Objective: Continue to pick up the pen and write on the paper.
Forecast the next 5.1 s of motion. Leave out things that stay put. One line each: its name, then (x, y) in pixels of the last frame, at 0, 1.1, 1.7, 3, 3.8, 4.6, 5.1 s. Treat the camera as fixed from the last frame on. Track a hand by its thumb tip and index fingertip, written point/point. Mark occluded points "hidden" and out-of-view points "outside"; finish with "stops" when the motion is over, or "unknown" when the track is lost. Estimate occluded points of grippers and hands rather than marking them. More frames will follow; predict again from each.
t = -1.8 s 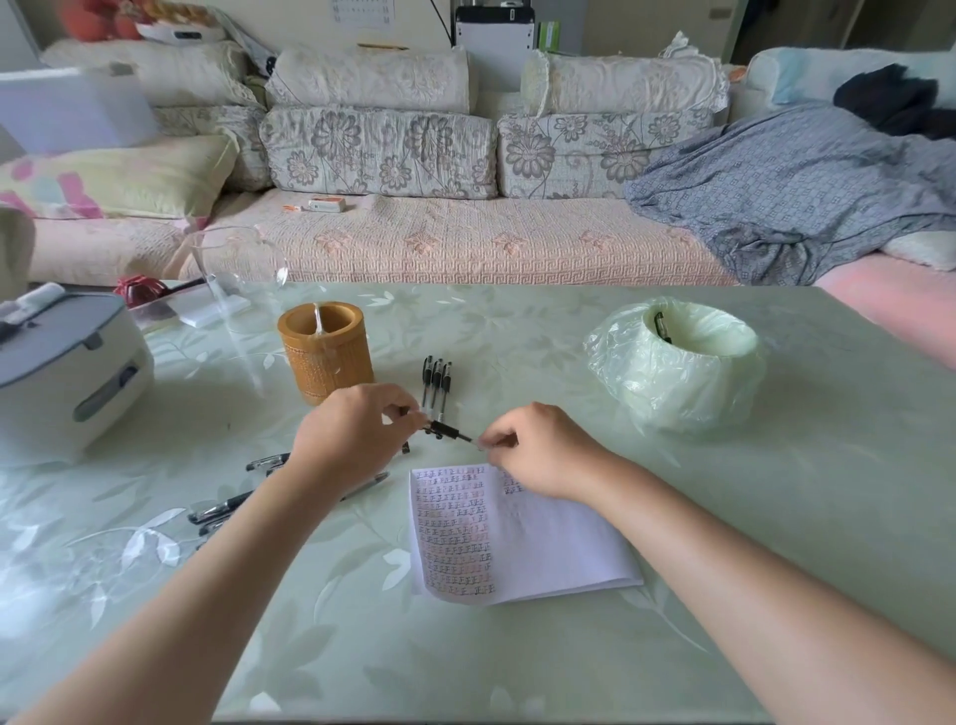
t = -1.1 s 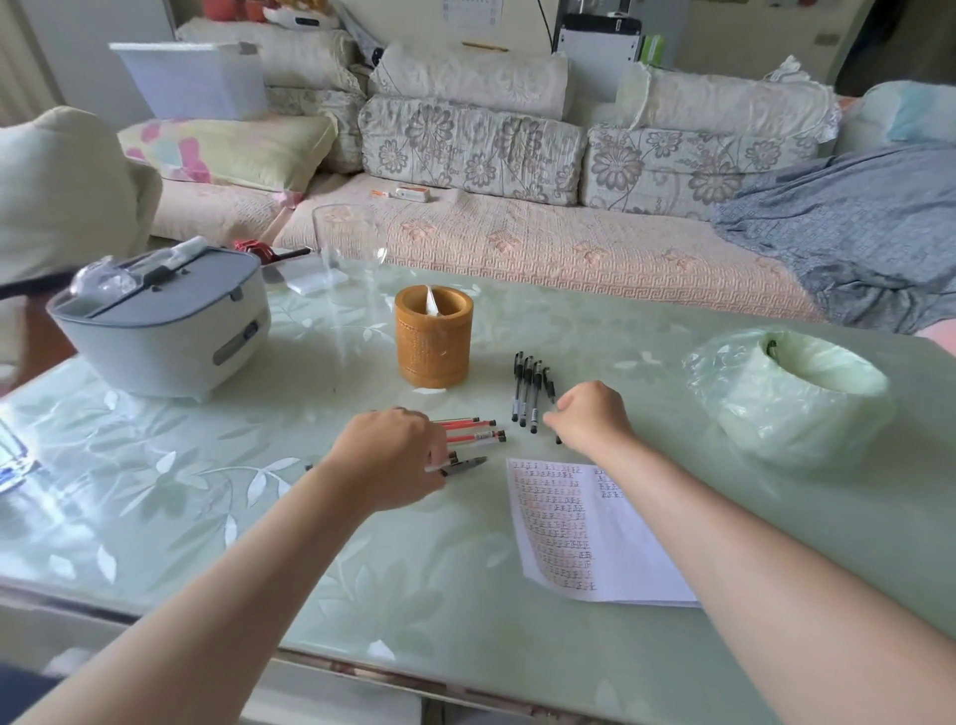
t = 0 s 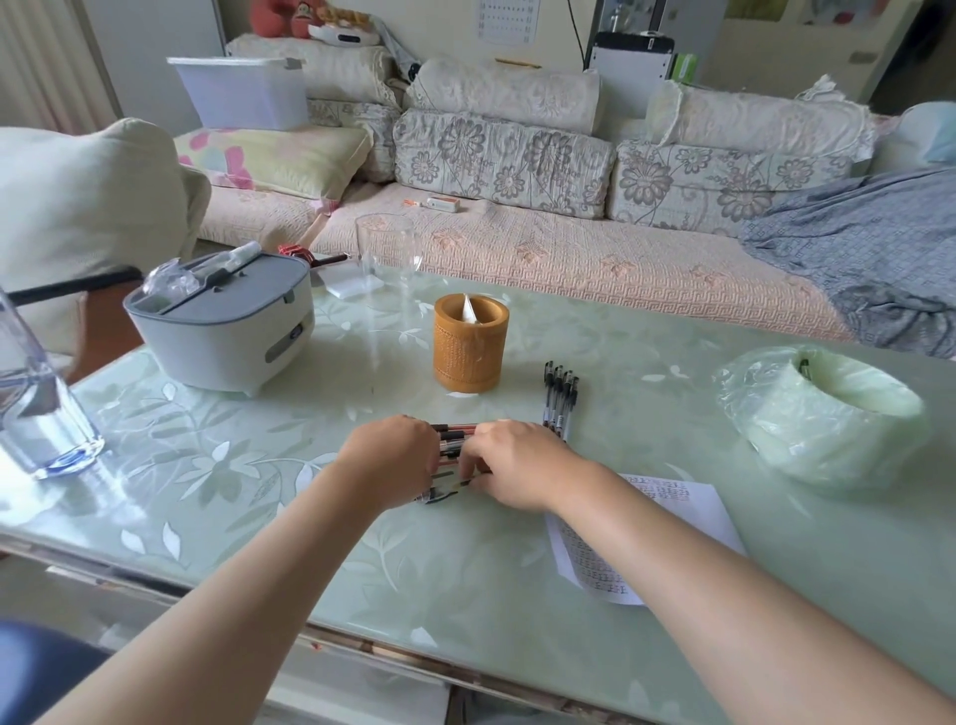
black capped gel pen: (453, 460) (603, 463) (694, 477) (704, 499) (722, 471) (728, 491) (730, 493)
left hand: (421, 463)/(432, 463) (589, 480)/(593, 453) (678, 474)/(673, 471) (620, 471)/(631, 459) (649, 487)/(630, 467) stops
right hand: (470, 473)/(459, 471) (615, 464)/(605, 465) (680, 475)/(682, 495) (693, 468)/(662, 443) (671, 494)/(675, 492) (667, 499)/(689, 502) (669, 504)/(690, 502)

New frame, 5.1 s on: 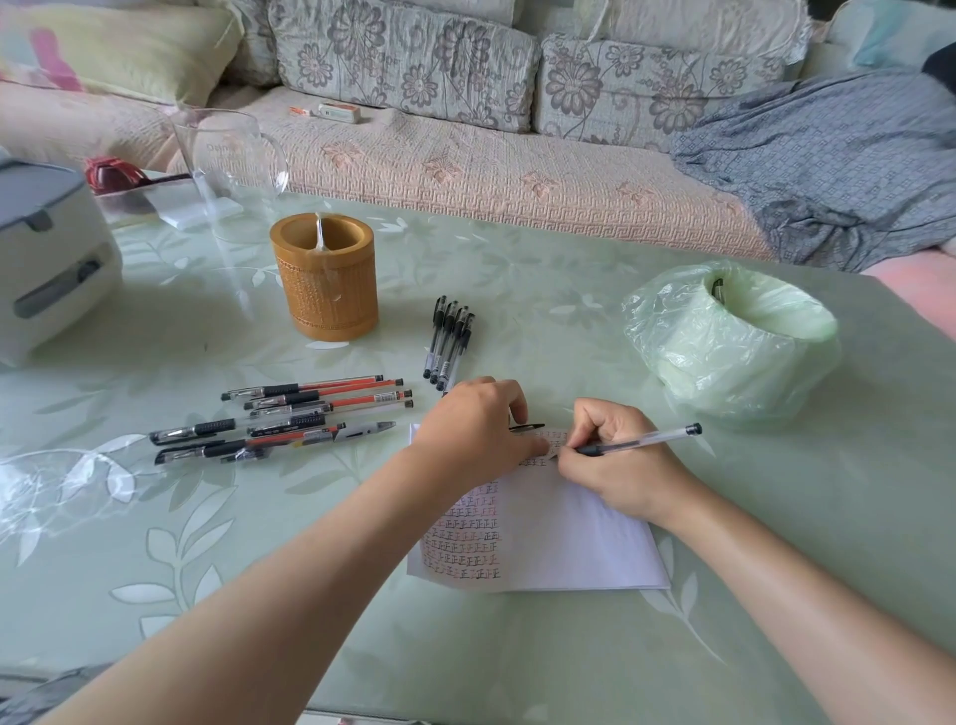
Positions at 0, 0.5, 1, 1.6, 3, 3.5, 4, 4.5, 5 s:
black capped gel pen: (629, 442) (628, 446) (628, 448) (644, 422) (560, 412) (597, 442) (533, 392) (514, 357) (459, 364)
left hand: (548, 442)/(521, 417) (547, 440)/(521, 417) (547, 442)/(521, 418) (538, 442)/(522, 421) (519, 397)/(530, 408) (573, 448)/(567, 459) (499, 366)/(499, 379) (398, 383)/(402, 371) (315, 430)/(325, 419)
right hand: (562, 459)/(585, 456) (562, 463)/(585, 458) (561, 464)/(583, 461) (570, 436)/(589, 432) (564, 413)/(542, 402) (535, 454)/(606, 461) (562, 415)/(540, 393) (536, 388)/(537, 384) (471, 371)/(480, 393)

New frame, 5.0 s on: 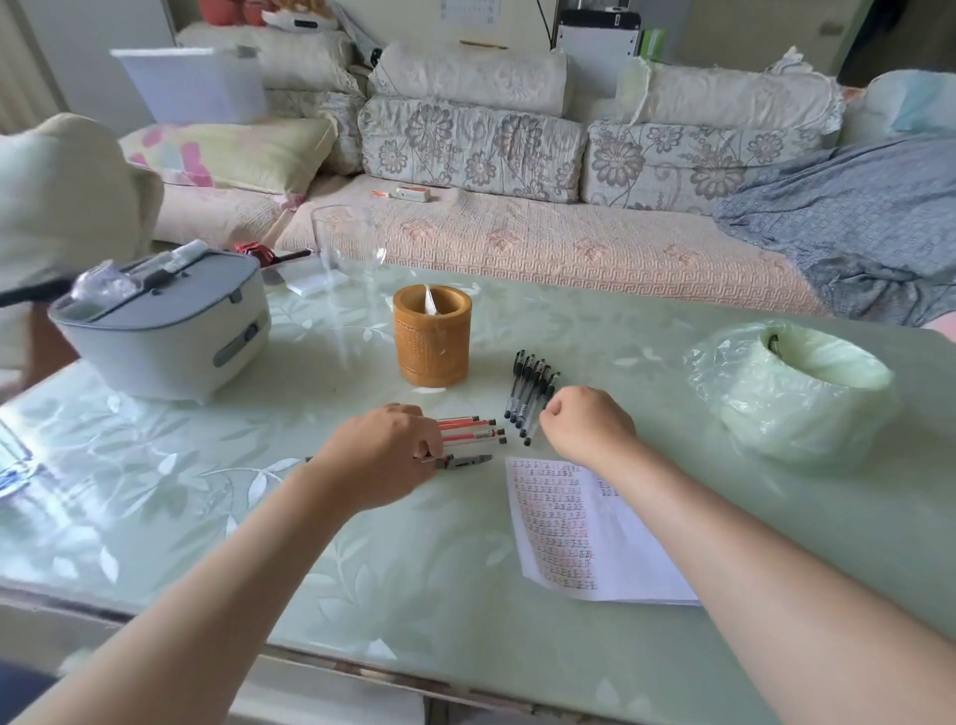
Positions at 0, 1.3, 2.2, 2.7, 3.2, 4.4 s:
black capped gel pen: (541, 408) (559, 391) stops
black gel pen with clear barrel: hidden (459, 419) (641, 430) (686, 478) (710, 440) (704, 476)
left hand: (434, 458)/(440, 450) (436, 408)/(440, 413) (607, 422)/(613, 428) (594, 428)/(598, 427) (602, 461)/(607, 451) (631, 477)/(604, 456)
right hand: (553, 414)/(561, 433) (484, 414)/(475, 411) (624, 428)/(627, 439) (663, 456)/(660, 432) (661, 445)/(641, 441) (645, 487)/(664, 487)

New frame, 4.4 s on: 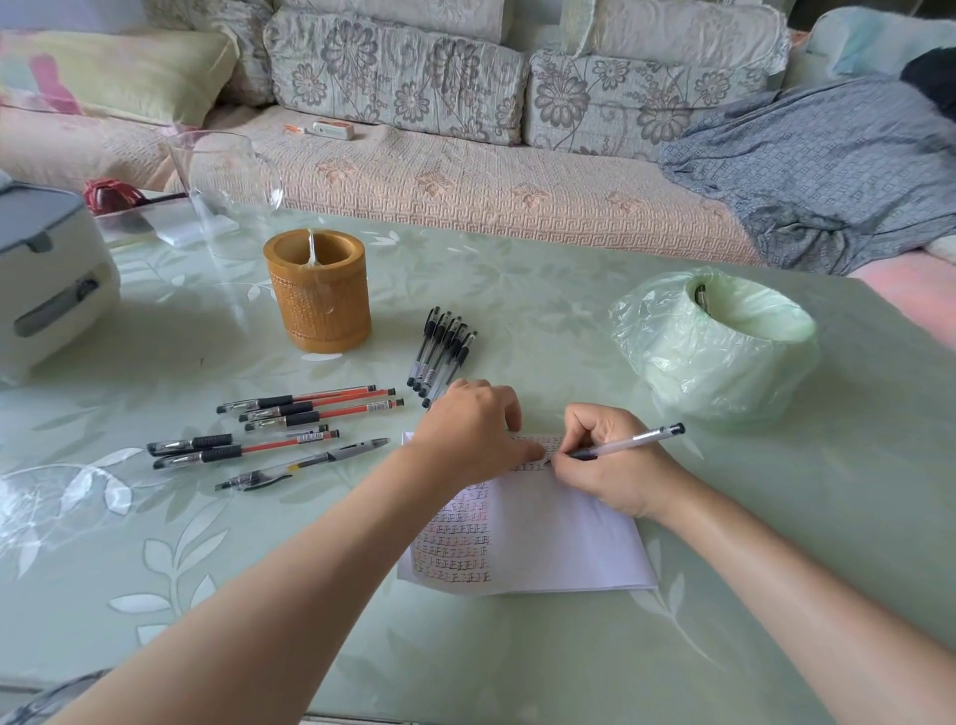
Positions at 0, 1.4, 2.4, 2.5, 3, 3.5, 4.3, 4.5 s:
black gel pen with clear barrel: (617, 445) (619, 449) (616, 443) (634, 434) (607, 419) (630, 449) (606, 380) (643, 357)
left hand: (543, 447)/(515, 425) (543, 446)/(514, 422) (520, 409)/(519, 398) (527, 408)/(530, 399) (537, 403)/(540, 392) (578, 469)/(565, 463) (552, 354)/(557, 358) (573, 352)/(573, 362)
right hand: (557, 459)/(576, 458) (557, 465)/(576, 461) (621, 406)/(588, 383) (611, 403)/(606, 369) (600, 420)/(588, 409) (559, 474)/(606, 466) (646, 407)/(628, 388) (688, 361)/(692, 352)

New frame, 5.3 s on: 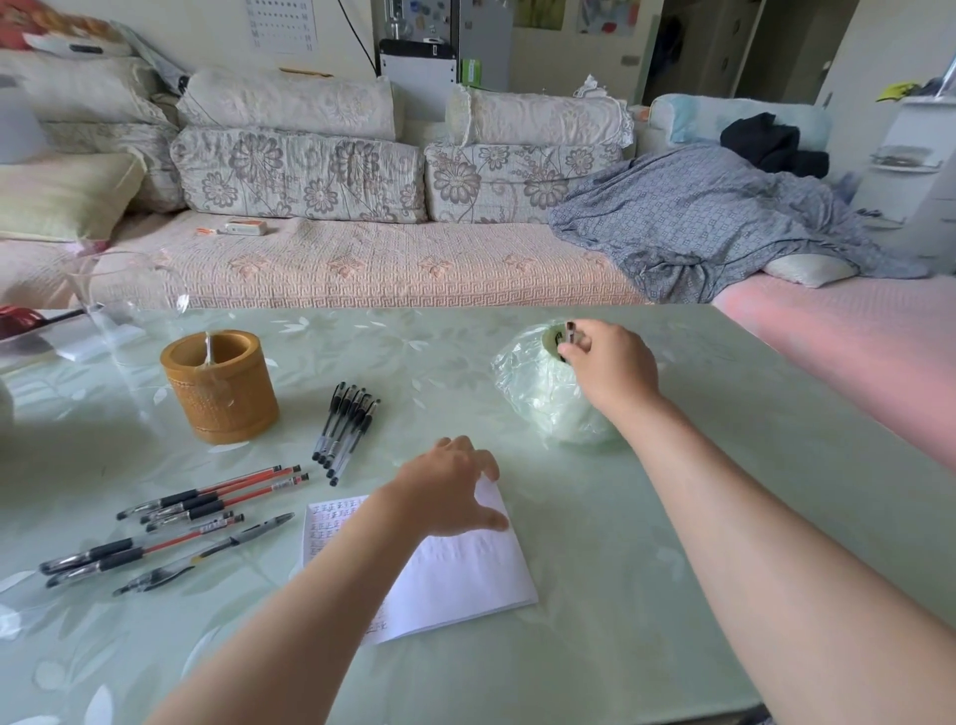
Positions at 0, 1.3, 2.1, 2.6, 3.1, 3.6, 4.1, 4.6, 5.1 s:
gray retractable click pen: (205, 556) (195, 554) (273, 479) (407, 472) (425, 453) (476, 440) (477, 459) (475, 476) (478, 478)
left hand: (511, 522)/(499, 472) (187, 561)/(208, 528) (311, 468)/(306, 456) (365, 432)/(385, 429) (429, 513)/(422, 469) (436, 560)/(433, 475) (433, 537)/(430, 484) (439, 533)/(440, 492) (438, 532)/(439, 490)
right hand: (565, 342)/(568, 332) (256, 526)/(249, 519) (342, 476)/(323, 467) (434, 406)/(442, 460) (458, 385)/(463, 439) (478, 419)/(442, 446) (454, 491)/(460, 491) (446, 500)/(464, 497) (449, 502)/(469, 500)

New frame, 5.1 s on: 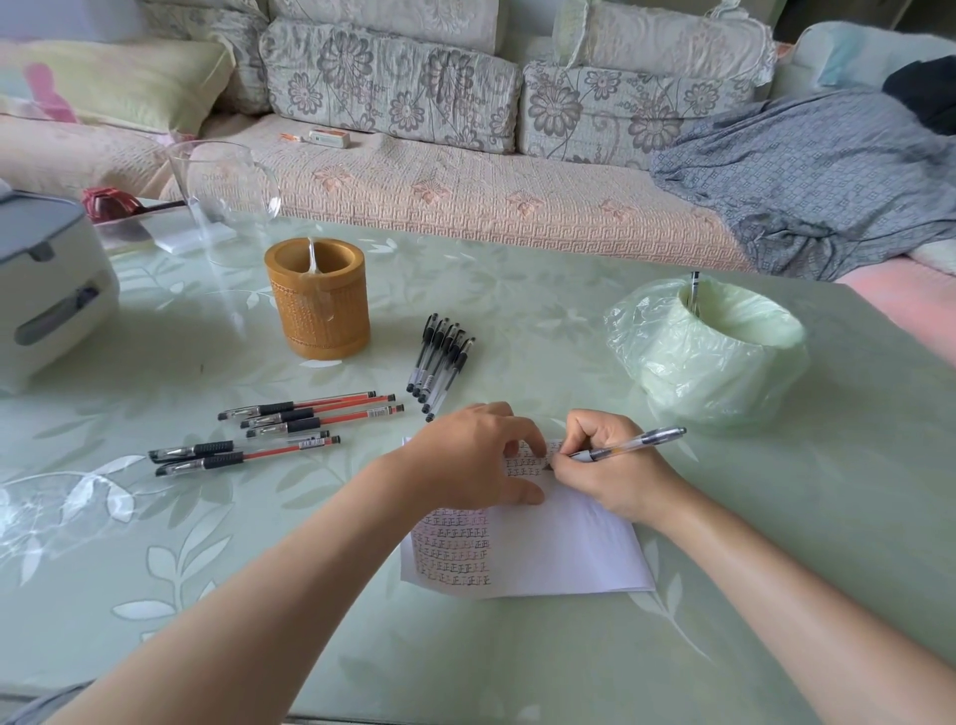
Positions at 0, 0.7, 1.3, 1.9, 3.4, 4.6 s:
gray retractable click pen: (620, 447) (621, 453) (619, 452) (625, 446) (545, 399) (452, 382)
left hand: (543, 492)/(544, 447) (544, 493)/(545, 446) (547, 493)/(545, 447) (546, 496)/(546, 448) (386, 405)/(395, 403) (279, 443)/(289, 444)
right hand: (555, 462)/(579, 464) (556, 470)/(578, 469) (556, 467)/(578, 465) (561, 468)/(583, 463) (549, 319)/(549, 372) (463, 370)/(451, 354)

